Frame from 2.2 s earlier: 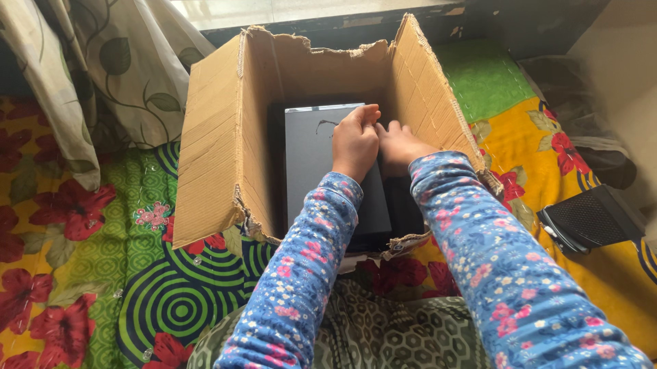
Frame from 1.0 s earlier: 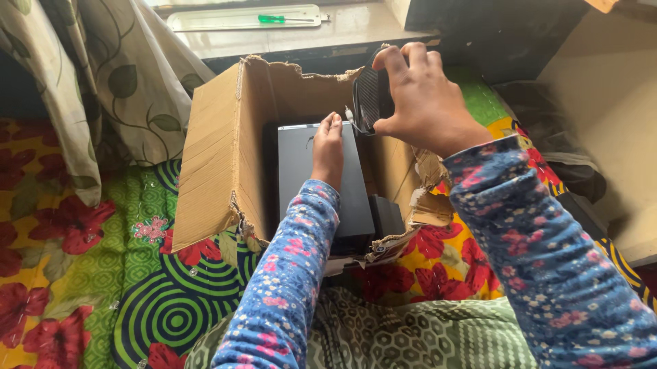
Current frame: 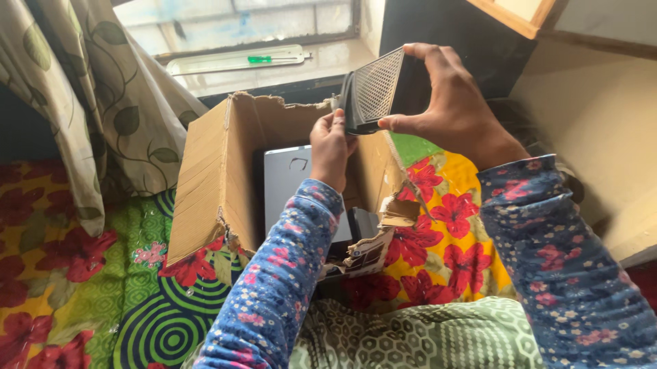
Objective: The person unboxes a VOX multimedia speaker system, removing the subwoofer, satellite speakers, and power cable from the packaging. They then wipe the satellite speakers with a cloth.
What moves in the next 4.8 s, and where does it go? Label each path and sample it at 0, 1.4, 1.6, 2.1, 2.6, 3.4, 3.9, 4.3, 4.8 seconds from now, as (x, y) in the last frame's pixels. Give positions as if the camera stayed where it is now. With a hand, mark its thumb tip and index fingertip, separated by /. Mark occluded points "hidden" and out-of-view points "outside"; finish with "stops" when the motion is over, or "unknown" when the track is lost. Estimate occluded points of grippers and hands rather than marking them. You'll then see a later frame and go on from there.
black subwoofer: (298, 193) (298, 193) (298, 193) (298, 193) (298, 193) (298, 193) (298, 193) (310, 198) (313, 197)
small black satellite speaker: (382, 92) (505, 178) (500, 190) (492, 195) (501, 183) (491, 196) stops
small black satellite speaker: (363, 223) (363, 223) (363, 223) (363, 223) (363, 223) (363, 223) (363, 223) (371, 229) (377, 233)
left hand: (339, 113)/(346, 114) (492, 177)/(495, 196) (486, 188)/(491, 206) (485, 194)/(486, 206) (511, 176)/(503, 184) (416, 109)/(420, 109) (330, 145)/(344, 164) (331, 150)/(346, 163) (333, 156)/(347, 168)
right hand: (384, 126)/(408, 47) (509, 190)/(524, 160) (502, 199)/(515, 165) (493, 202)/(499, 174) (514, 177)/(511, 162) (432, 115)/(424, 101) (363, 198)/(363, 170) (371, 233)/(361, 209) (380, 247)/(371, 213)

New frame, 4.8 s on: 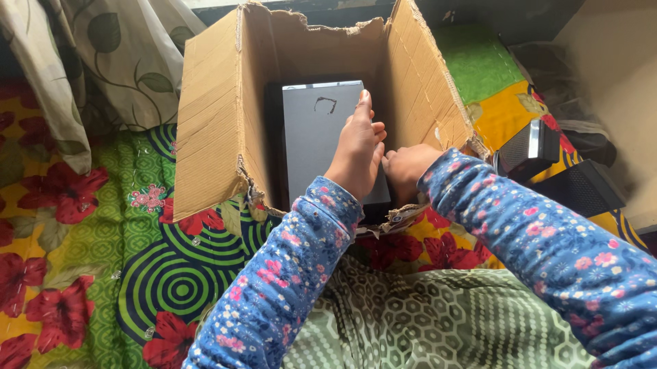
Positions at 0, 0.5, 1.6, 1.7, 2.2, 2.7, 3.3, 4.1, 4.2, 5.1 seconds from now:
small black satellite speaker: (402, 195) (405, 191) (420, 66) (424, 60) (538, 1) outside (603, 91) (529, 124) (524, 125) (519, 123)
left hand: (362, 96)/(373, 113) (360, 98)/(372, 112) (367, 88)/(379, 104) (371, 86)/(387, 95) (437, 39)/(453, 38) outside/(624, 21) (554, 95)/(558, 113) (496, 132)/(509, 143) (495, 134)/(508, 144) (500, 131)/(513, 139)
right hand: (403, 211)/(394, 170) (400, 203)/(398, 159) (430, 107)/outside (436, 102)/outside (523, 74)/outside outside (604, 123)/(646, 35) (531, 144)/(541, 90) (528, 146)/(536, 93) (521, 151)/(525, 104)

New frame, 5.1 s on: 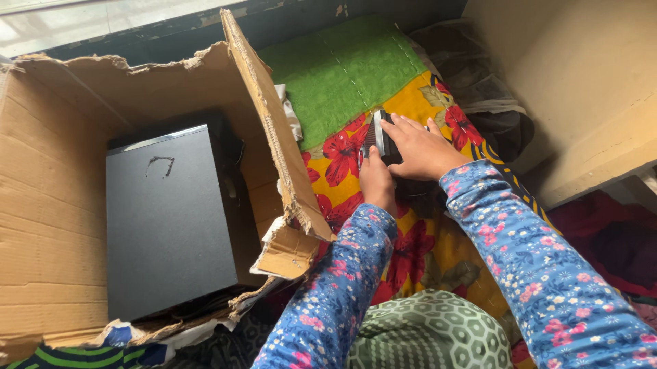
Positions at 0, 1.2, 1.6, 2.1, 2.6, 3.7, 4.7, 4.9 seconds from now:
black subwoofer: (174, 220) (174, 220) (181, 207) (196, 196) (206, 192) (214, 194) (191, 190) (179, 180)
left hand: (370, 148)/(388, 152) (101, 64)/(144, 45) (96, 155)/(68, 158) (121, 174)/(127, 193) (120, 168)/(140, 184) (137, 178)/(146, 192) (96, 188)/(92, 190) (72, 184)/(72, 182)
right hand: (389, 169)/(385, 119) (184, 127)/(169, 69) (159, 155)/(199, 106) (197, 156)/(227, 153) (226, 150)/(245, 159) (212, 156)/(242, 171) (183, 142)/(229, 148) (165, 126)/(224, 125)

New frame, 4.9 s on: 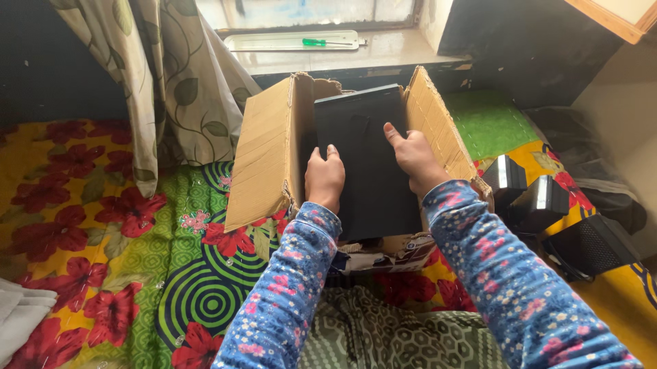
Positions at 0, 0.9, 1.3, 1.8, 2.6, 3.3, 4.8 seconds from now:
torn cardboard box: (354, 169) (354, 169) (354, 169) (354, 169) (354, 169) (349, 178) (309, 173)
black subwoofer: (368, 164) (440, 108) (556, 96) outside outside (640, 113) (487, 166)
left hand: (331, 145)/(315, 148) (372, 83)/(355, 53) (434, 6)/outside outside outside (479, 156)/(436, 115) (395, 153)/(372, 126)
right hand: (388, 124)/(406, 135) (485, 36)/(459, 62) outside outside outside outside (547, 115)/(552, 141)

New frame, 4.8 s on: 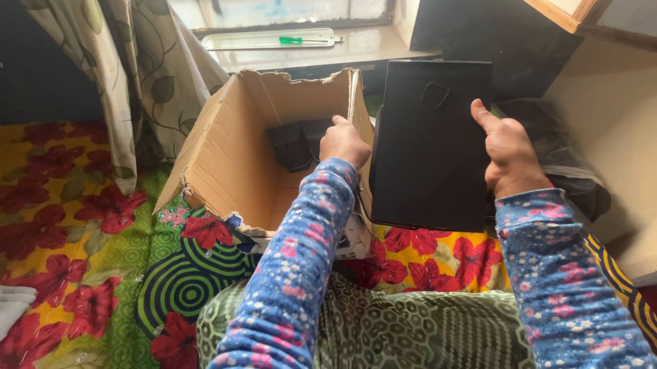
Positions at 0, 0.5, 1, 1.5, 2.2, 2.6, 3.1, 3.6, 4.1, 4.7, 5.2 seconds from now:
torn cardboard box: (277, 164) (281, 164) (274, 156) (187, 124) (219, 179) stops
black subwoofer: (431, 146) (430, 167) (420, 164) (368, 146) (374, 188) (409, 154) (409, 163) stops
left hand: (355, 142)/(334, 118) (371, 159)/(364, 154) (361, 145)/(357, 143) (305, 129)/(302, 123) (314, 156)/(316, 136) (360, 110)/(362, 102) (374, 120)/(375, 117) (376, 130)/(375, 124) (380, 143)/(370, 134) (369, 236)/(358, 218) (363, 212)/(365, 210)
right hand: (479, 99)/(493, 124) (467, 123)/(472, 141) (461, 125)/(461, 141) (413, 105)/(403, 122) (407, 149)/(399, 157) (451, 114)/(446, 127) (440, 126)/(433, 140) (431, 133)/(429, 149) (430, 139)/(432, 151) (419, 163)/(433, 145) (369, 189)/(353, 183)

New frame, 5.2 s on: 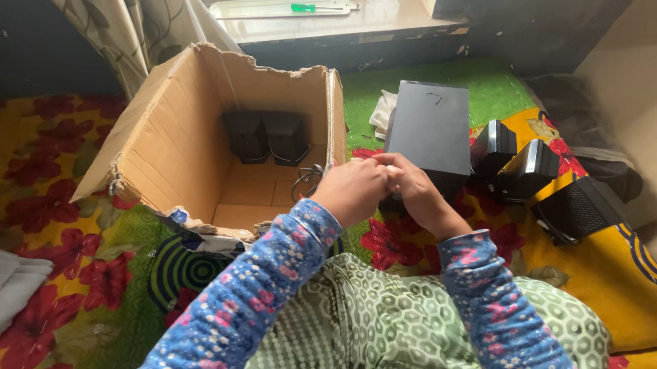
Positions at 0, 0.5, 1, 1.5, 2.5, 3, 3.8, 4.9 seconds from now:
black power cable: (308, 182) (364, 156) (327, 145) (424, 181) (471, 179) (474, 123) (442, 104) (417, 113)
left hand: (380, 192)/(382, 191) (341, 159)/(345, 152) (412, 131)/(420, 117) (394, 155)/(399, 155) (425, 135)/(422, 134) (485, 155)/(447, 96) (430, 116)/(429, 116) (440, 110)/(435, 90)
right hand: (388, 167)/(370, 160) (423, 168)/(416, 165) (423, 151)/(423, 128) (488, 129)/(480, 123) (525, 123)/(526, 119) (532, 65)/(511, 72) (458, 101)/(474, 87) (453, 106)/(445, 97)

